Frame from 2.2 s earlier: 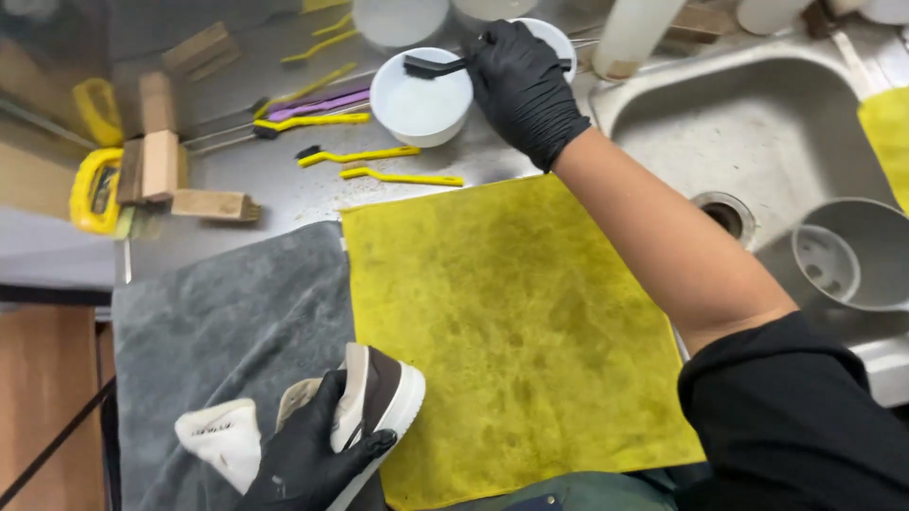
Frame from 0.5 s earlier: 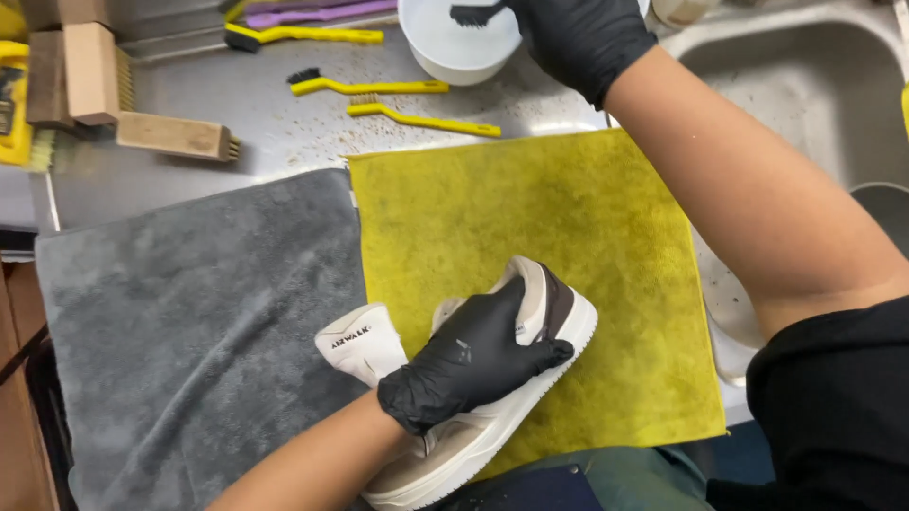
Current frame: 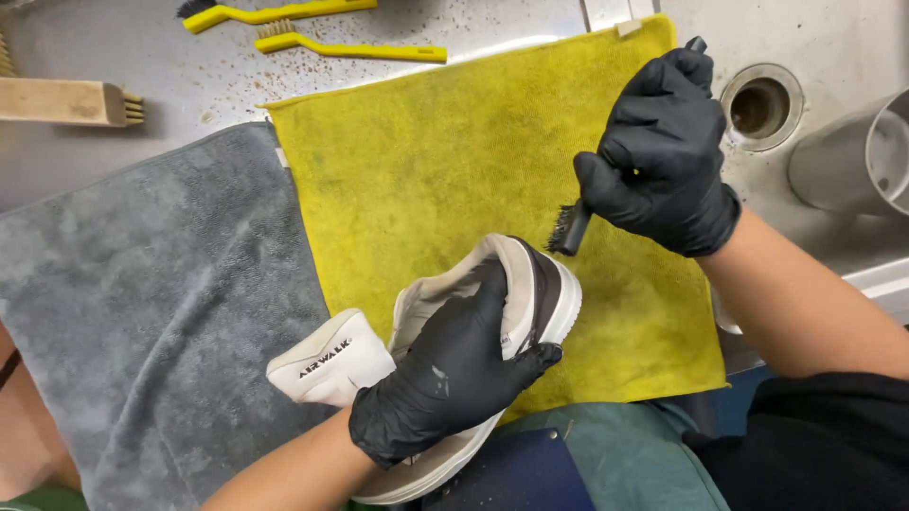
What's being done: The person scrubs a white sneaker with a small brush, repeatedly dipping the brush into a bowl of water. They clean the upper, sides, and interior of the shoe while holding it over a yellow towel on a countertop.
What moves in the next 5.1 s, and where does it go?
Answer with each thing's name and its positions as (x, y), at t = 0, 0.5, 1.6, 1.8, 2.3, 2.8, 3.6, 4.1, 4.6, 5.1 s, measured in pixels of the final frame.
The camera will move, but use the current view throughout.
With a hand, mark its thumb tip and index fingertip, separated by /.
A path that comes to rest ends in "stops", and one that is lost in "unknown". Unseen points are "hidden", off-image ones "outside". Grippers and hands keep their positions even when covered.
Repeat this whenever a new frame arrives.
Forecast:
white and beige sneaker: (440, 372) (448, 368) (410, 360) (403, 365) (395, 362) (398, 360) (370, 372) (364, 352) (369, 355) (379, 358)
small black brush: (611, 168) (608, 148) (592, 213) (572, 243) (564, 318) (594, 246) hidden hidden hidden (572, 229)
left hand: (550, 351)/(525, 272) (556, 352)/(514, 248) (525, 384)/(509, 318) (514, 394)/(510, 309) (523, 376)/(518, 299) (534, 372)/(529, 292) (511, 358)/(501, 294) (517, 337)/(491, 270) (519, 332)/(490, 280) (523, 340)/(498, 299)
right hand: (577, 148)/(623, 177) (589, 172)/(620, 185) (567, 248)/(586, 237) (549, 302)/(573, 286) (540, 321)/(571, 298) (554, 305)/(606, 290) unknown

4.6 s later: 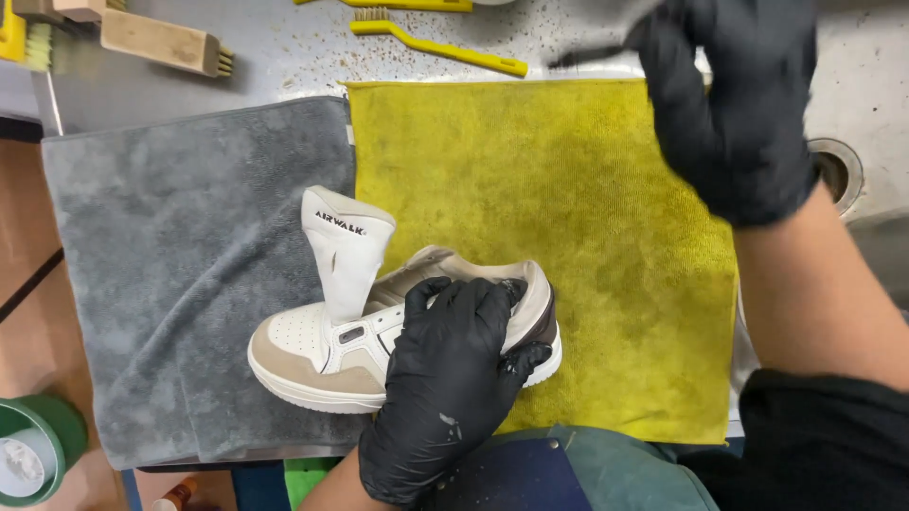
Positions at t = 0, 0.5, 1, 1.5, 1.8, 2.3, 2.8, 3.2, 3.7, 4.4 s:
small black brush: hidden (610, 260) (585, 333) (593, 302) (632, 248) (636, 267) (618, 279) (627, 270) (611, 272) (687, 234)
left hand: (536, 345)/(519, 291) (539, 354)/(523, 310) (546, 358)/(527, 304) (542, 358)/(531, 298) (544, 355)/(529, 290) (518, 359)/(471, 289) (529, 345)/(467, 302) (525, 339)/(459, 310) (529, 357)/(457, 279) (530, 373)/(465, 267)

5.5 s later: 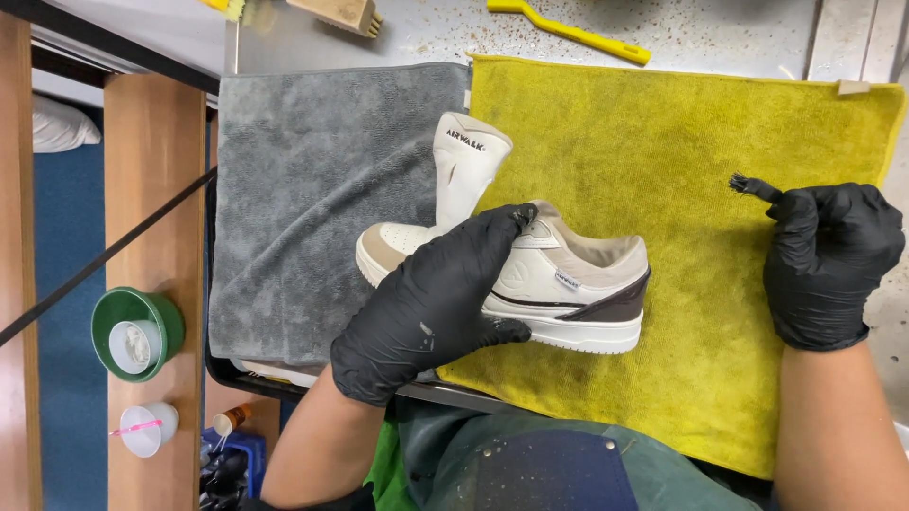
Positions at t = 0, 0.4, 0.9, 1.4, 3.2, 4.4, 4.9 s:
white and beige sneaker: (500, 277) (501, 280) (436, 232) (438, 222) (401, 247) (318, 269) (418, 288)
small black brush: (778, 197) (778, 200) (768, 197) (763, 204) (794, 179) (606, 281) (759, 40)
left hand: (527, 335)/(537, 213) (504, 316)/(509, 321) (398, 242)/(415, 226) (467, 303)/(454, 268) (394, 290)/(389, 215) (321, 315)/(290, 249) (429, 313)/(411, 222)
right hand: (799, 185)/(782, 219) (801, 188)/(784, 215) (805, 195)/(784, 219) (799, 200)/(776, 220) (801, 188)/(789, 177) (578, 300)/(596, 277) (774, 51)/(810, 57)

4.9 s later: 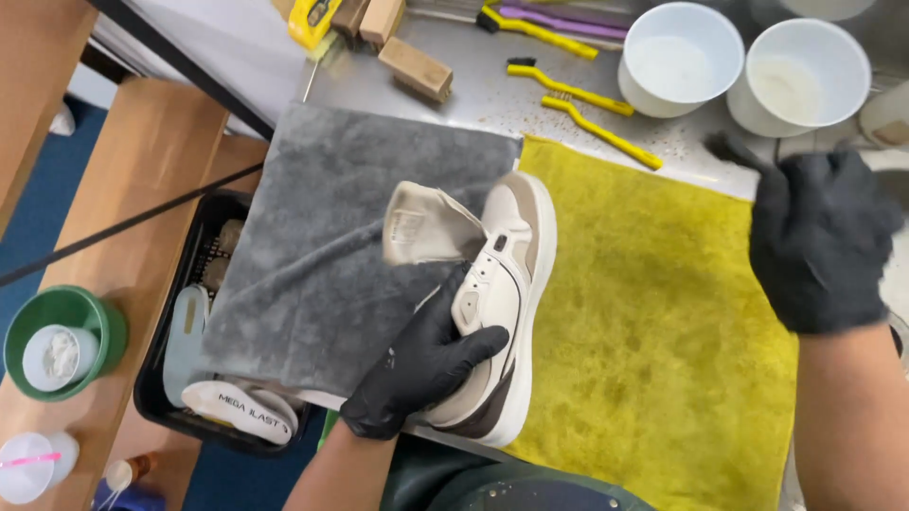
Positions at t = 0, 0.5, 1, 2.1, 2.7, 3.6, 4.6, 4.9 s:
white and beige sneaker: (494, 305) (508, 306) (502, 302) (518, 294) (517, 288) stops
small black brush: (760, 165) (735, 59) (727, 51) (559, 305) (561, 293) (573, 250) (733, 55) (734, 54)
left hand: (505, 328)/(494, 247) (521, 350)/(497, 259) (514, 347)/(485, 261) (531, 357)/(549, 304) (535, 344)/(531, 277) (525, 351)/(497, 267) (525, 328)/(495, 245) (483, 297)/(487, 257)
right hand: (772, 174)/(795, 183) (715, 56)/(734, 48) (724, 49)/(739, 55) (527, 315)/(557, 315) (540, 298)/(556, 297) (546, 249)/(574, 252) (723, 54)/(731, 56) (719, 49)/(730, 52)

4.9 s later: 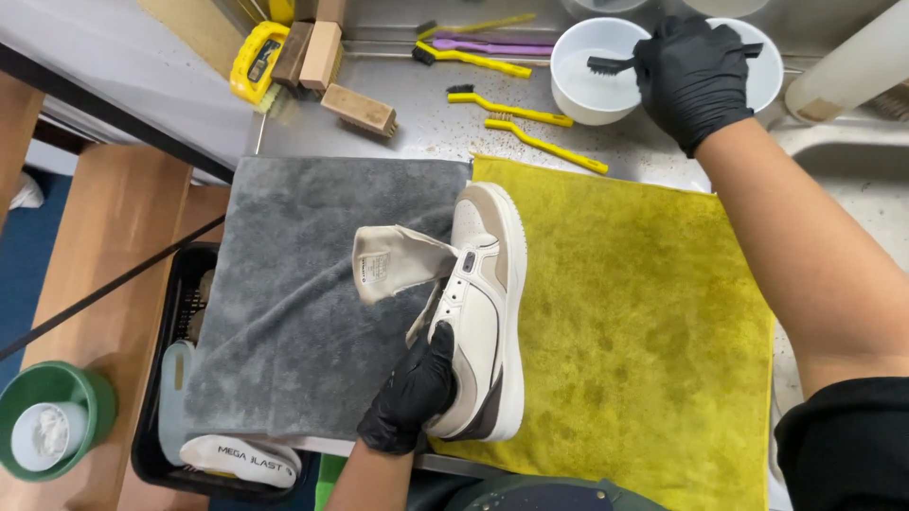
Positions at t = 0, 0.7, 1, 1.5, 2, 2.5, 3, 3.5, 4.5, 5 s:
white and beige sneaker: (476, 312) (487, 298) (488, 305) (487, 300) (486, 302) (486, 296) (480, 303) (481, 303) (491, 293) (501, 297)
small black brush: (656, 61) (529, 255) (521, 303) (537, 268) (554, 295) (540, 344) hidden hidden (547, 293) (550, 253)
left hand: (448, 326)/(449, 285) (450, 317)/(469, 299) (446, 319)/(467, 297) (438, 313)/(461, 285) (447, 315)/(465, 287) (445, 311)/(460, 276) (468, 328)/(450, 280) (465, 321)/(453, 274) (466, 328)/(465, 299) (460, 322)/(489, 304)
right hand: (642, 58)/(653, 59) (505, 296)/(529, 296) (510, 293)/(534, 288) (519, 301)/(542, 300) (524, 301)/(557, 294) (507, 367)/(547, 356) unknown

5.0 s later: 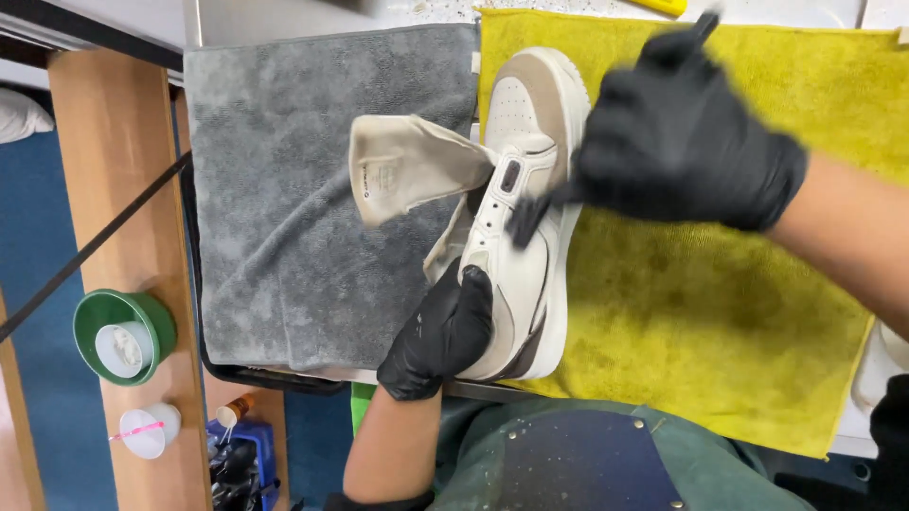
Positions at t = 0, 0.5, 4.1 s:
small black brush: (589, 163) (554, 235) (850, 77)
left hand: (472, 256)/(507, 230) (475, 267)/(499, 210) (506, 262)/(454, 209)
right hand: (547, 204)/(606, 176) (517, 244)/(581, 211) (866, 105)/(864, 73)

